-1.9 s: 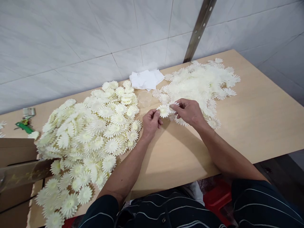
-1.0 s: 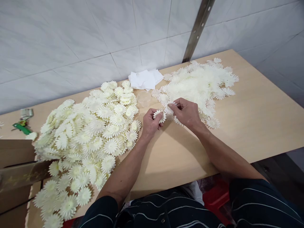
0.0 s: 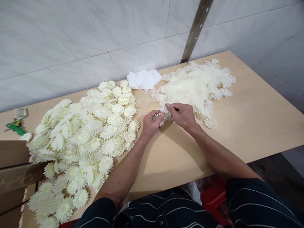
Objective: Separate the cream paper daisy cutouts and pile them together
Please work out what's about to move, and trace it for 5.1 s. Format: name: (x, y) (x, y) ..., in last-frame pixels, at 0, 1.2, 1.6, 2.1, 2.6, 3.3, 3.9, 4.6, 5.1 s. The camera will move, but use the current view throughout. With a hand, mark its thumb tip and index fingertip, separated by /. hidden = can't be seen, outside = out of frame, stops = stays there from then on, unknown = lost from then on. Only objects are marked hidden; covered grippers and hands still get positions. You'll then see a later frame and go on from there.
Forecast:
stack of cream daisy cutouts: (159, 118) (158, 118) (158, 111) (162, 114) (163, 113) (160, 114) (156, 112) (160, 117) (154, 118)
cream paper daisy cutout: (166, 110) (176, 103) hidden hidden hidden hidden hidden hidden hidden
left hand: (167, 112)/(162, 115) (164, 110)/(161, 111) (160, 108)/(158, 104) (159, 110)/(161, 103) (157, 108)/(160, 107) (160, 109)/(157, 112) (156, 106)/(152, 110) (169, 115)/(165, 111) (161, 108)/(159, 115)
right hand: (165, 102)/(176, 116) (175, 100)/(175, 100) (167, 106)/(167, 105) (159, 114)/(165, 118) (163, 112)/(172, 117) (158, 117)/(168, 121) (166, 109)/(175, 115) stops

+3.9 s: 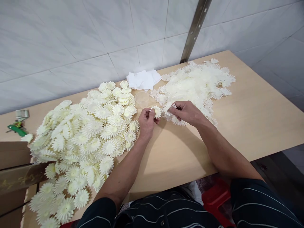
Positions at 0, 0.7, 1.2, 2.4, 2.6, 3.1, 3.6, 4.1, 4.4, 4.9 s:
stack of cream daisy cutouts: (156, 112) (160, 117) (154, 118) (159, 115) (156, 117) (155, 117) (156, 119) (157, 120) (156, 119) (153, 119)
cream paper daisy cutout: (169, 109) (167, 111) (165, 111) (167, 112) (166, 109) (166, 113) (167, 112) (166, 115) (165, 113) (169, 111)
left hand: (156, 106)/(152, 110) (169, 115)/(165, 111) (161, 108)/(159, 115) (162, 115)/(165, 110) (159, 111)/(159, 109) (163, 111)/(161, 114) (160, 109)/(161, 112) (159, 108)/(163, 115) (164, 111)/(161, 114) (159, 108)/(156, 112)
right hand: (166, 109)/(175, 114) (166, 111)/(174, 117) (165, 110)/(175, 116) (160, 111)/(170, 119) (162, 111)/(172, 116) (161, 114)/(169, 117) (164, 109)/(175, 116) (162, 107)/(179, 115) (159, 113)/(174, 118) (164, 112)/(173, 117)

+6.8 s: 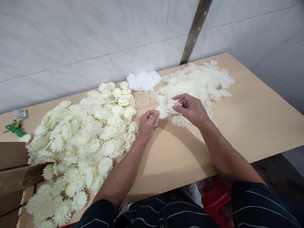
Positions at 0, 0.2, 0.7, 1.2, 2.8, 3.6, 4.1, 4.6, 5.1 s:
stack of cream daisy cutouts: (154, 121) (155, 121) (156, 120) (156, 119) (156, 120) (157, 117) (160, 114) (164, 116) (167, 114)
cream paper daisy cutout: (161, 111) (163, 112) (165, 113) (166, 112) (200, 91) (192, 95) hidden hidden hidden
left hand: (162, 110)/(158, 115) (163, 111)/(159, 115) (165, 112)/(162, 115) (164, 112)/(160, 112) (161, 110)/(159, 115) (155, 112)/(154, 107) (159, 112)/(155, 104) (163, 114)/(161, 105) (159, 110)/(160, 109)
right hand: (172, 107)/(172, 101) (176, 103)/(175, 98) (178, 98)/(178, 99) (163, 110)/(172, 116) (191, 93)/(192, 89) (187, 95)/(188, 94) (162, 114)/(163, 109) (161, 114)/(169, 120) (161, 112)/(170, 117)

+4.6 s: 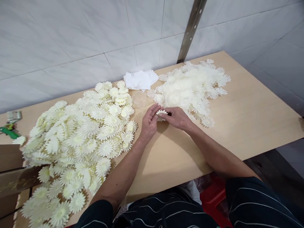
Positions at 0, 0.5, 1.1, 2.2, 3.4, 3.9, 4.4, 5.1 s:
left hand: (160, 113)/(159, 104) (156, 109)/(157, 108) (162, 111)/(159, 112) (158, 109)/(157, 114) (159, 109)/(157, 113) (160, 110)/(158, 113) (161, 109)/(159, 115) (158, 108)/(156, 113)
right hand: (159, 113)/(167, 119) (159, 111)/(167, 116) (158, 110)/(167, 115) (160, 112)/(161, 112) (188, 91)/(191, 84) (158, 114)/(160, 112) (159, 112)/(163, 113) (162, 105)/(168, 111)

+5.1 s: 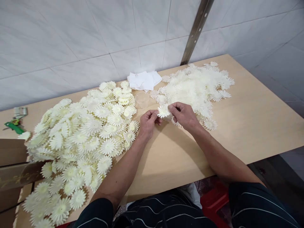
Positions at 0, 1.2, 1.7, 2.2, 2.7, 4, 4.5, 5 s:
stack of cream daisy cutouts: (163, 111) (166, 112) (166, 113) (165, 114) (166, 116) (163, 112) (157, 111) (158, 111)
right hand: (165, 106)/(170, 112) (180, 97)/(180, 96) (161, 112)/(173, 117) (164, 110)/(172, 117) (163, 114)/(164, 115) (160, 113)/(170, 119) (165, 111)/(175, 119) (166, 109)/(177, 115)

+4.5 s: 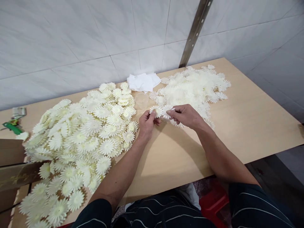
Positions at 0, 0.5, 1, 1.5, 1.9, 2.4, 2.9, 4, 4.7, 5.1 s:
stack of cream daisy cutouts: (156, 112) (157, 112) (158, 112) (159, 114) (163, 116) (163, 117) (162, 114) (167, 118) (162, 116) (162, 116)
cream paper daisy cutout: (167, 112) (169, 110) (171, 110) (171, 110) (171, 110) (171, 110) (170, 111) (172, 111) (183, 103) (200, 80)
left hand: (158, 107)/(156, 114) (158, 106)/(156, 116) (159, 107)/(157, 116) (161, 110)/(159, 116) (165, 113)/(163, 118) (165, 114)/(163, 118) (163, 112)/(161, 116) (168, 117)/(165, 121) (165, 114)/(163, 120) (165, 113)/(163, 120)
right hand: (163, 111)/(173, 119) (165, 110)/(175, 115) (166, 108)/(174, 115) (167, 109)/(169, 107) (167, 110)/(167, 110) (169, 109)/(168, 111) (167, 109)/(174, 118) (169, 112)/(170, 111) (175, 100)/(184, 107) (196, 75)/(200, 84)

